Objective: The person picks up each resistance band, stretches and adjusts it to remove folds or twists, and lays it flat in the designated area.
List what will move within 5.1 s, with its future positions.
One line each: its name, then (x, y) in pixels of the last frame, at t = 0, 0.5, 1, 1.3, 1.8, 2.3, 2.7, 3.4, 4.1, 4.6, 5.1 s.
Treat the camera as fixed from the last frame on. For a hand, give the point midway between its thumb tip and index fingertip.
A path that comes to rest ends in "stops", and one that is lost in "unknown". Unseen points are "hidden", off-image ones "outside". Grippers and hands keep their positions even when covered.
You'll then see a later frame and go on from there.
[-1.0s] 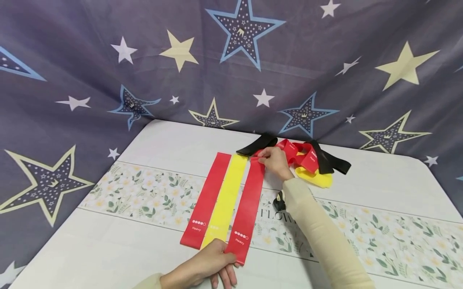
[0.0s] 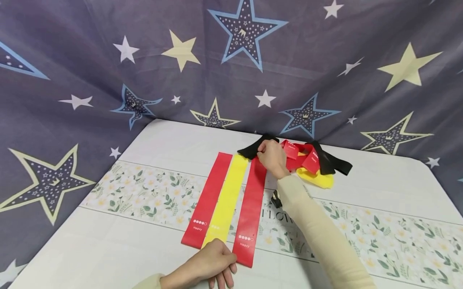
black resistance band: (254, 148) (265, 141) (258, 141) (262, 142) (264, 145) (267, 145) (268, 143) (266, 145) (259, 147) (257, 152) (257, 139)
left hand: (232, 267) (224, 255) (226, 225) (229, 205) (248, 170) (253, 161) (253, 158) (252, 156) (245, 140) (249, 128) (248, 120)
right hand: (253, 152) (243, 154) (257, 145) (261, 150) (262, 155) (265, 156) (267, 150) (264, 150) (257, 137) (245, 136) (254, 120)

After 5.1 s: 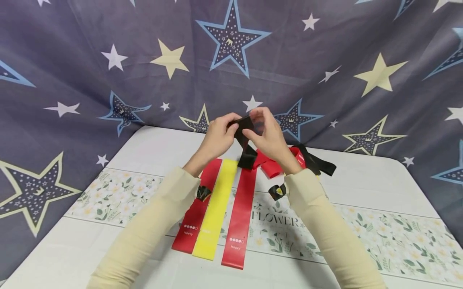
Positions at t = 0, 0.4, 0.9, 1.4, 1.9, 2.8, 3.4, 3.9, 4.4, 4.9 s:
black resistance band: (245, 141) (244, 136) (248, 142) (248, 155) (247, 173) (251, 200) (254, 212) (261, 217) (273, 213) (271, 216)
left hand: (236, 124) (237, 112) (239, 103) (241, 100) (240, 111) (246, 146) (244, 161) (253, 169) (270, 163) (266, 168)
right hand: (242, 124) (236, 131) (240, 146) (244, 185) (244, 218) (248, 246) (259, 256) (265, 260) (272, 254) (272, 260)

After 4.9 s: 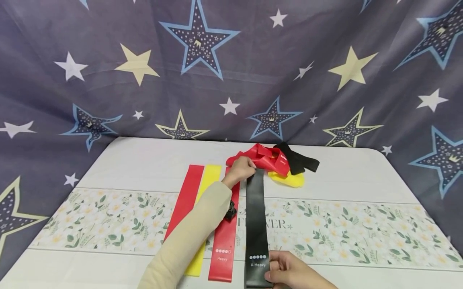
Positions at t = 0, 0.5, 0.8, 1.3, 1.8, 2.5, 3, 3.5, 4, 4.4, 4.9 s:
red resistance band: (259, 155) (259, 155) (259, 155) (259, 155) (259, 153) (256, 154) (254, 153) (248, 155) (245, 155) (240, 159) (226, 161)
left hand: (248, 171) (248, 171) (248, 170) (248, 167) (241, 158) (229, 159) (230, 160) (229, 161) (228, 157) (235, 146) (219, 144)
right hand: (257, 270) (252, 267) (251, 267) (256, 263) (263, 246) (257, 221) (258, 170) (255, 153) (252, 149) (234, 146) (228, 146)

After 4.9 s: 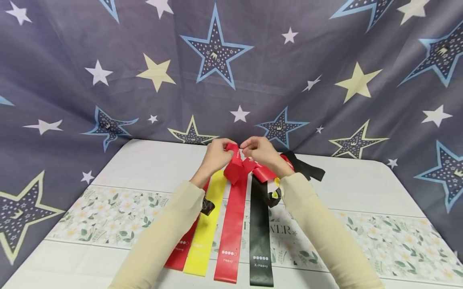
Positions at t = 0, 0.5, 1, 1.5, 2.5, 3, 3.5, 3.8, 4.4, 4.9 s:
red resistance band: (235, 165) (230, 164) (236, 167) (244, 162) (261, 181) (268, 195) (276, 214) (273, 226) (277, 229) (283, 227)
yellow resistance band: (297, 184) (297, 184) (297, 184) (297, 184) (297, 184) (297, 184) (297, 184) (297, 184) (297, 184) (305, 176)
left hand: (229, 148) (219, 149) (221, 161) (230, 170) (251, 213) (255, 236) (264, 261) (268, 276) (271, 281) (277, 276)
right hand: (238, 151) (226, 173) (239, 159) (246, 146) (256, 142) (265, 149) (272, 163) (269, 174) (274, 182) (280, 179)

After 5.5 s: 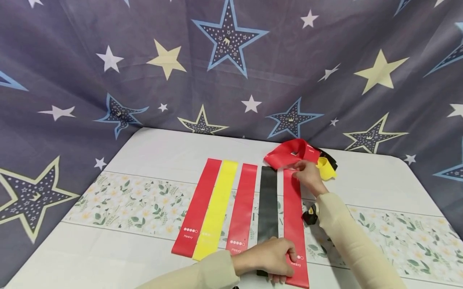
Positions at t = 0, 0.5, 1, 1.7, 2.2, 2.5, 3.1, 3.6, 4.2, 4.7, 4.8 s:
red resistance band: (290, 153) (290, 153) (290, 153) (288, 157) (287, 158) (286, 158) (280, 159) (269, 162) (265, 164) stops
left hand: (288, 269) (283, 247) (271, 218) (278, 206) (287, 201) (287, 198) (273, 173) (260, 163) (260, 162) (261, 152) (261, 150)
right hand: (289, 171) (287, 168) (290, 166) (305, 165) (305, 163) (304, 161) (289, 156) (272, 163) (264, 158) (262, 167) (260, 167)

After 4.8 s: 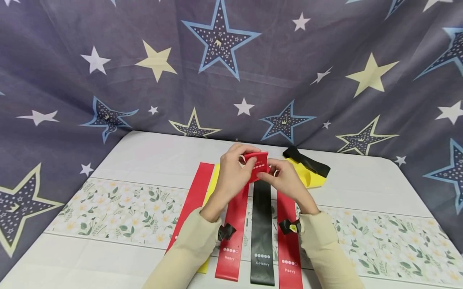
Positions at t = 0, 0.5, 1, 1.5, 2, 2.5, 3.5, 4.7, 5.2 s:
red resistance band: (257, 167) (256, 171) (257, 173) (254, 185) (254, 187) (269, 184) (293, 200) (311, 223) (310, 224)
left hand: (254, 154) (251, 139) (249, 132) (238, 132) (220, 135) (214, 156) (268, 216) (311, 278) unknown
right hand: (253, 171) (248, 175) (252, 193) (259, 218) (279, 230) (302, 207) (309, 173) (299, 175) (297, 175)

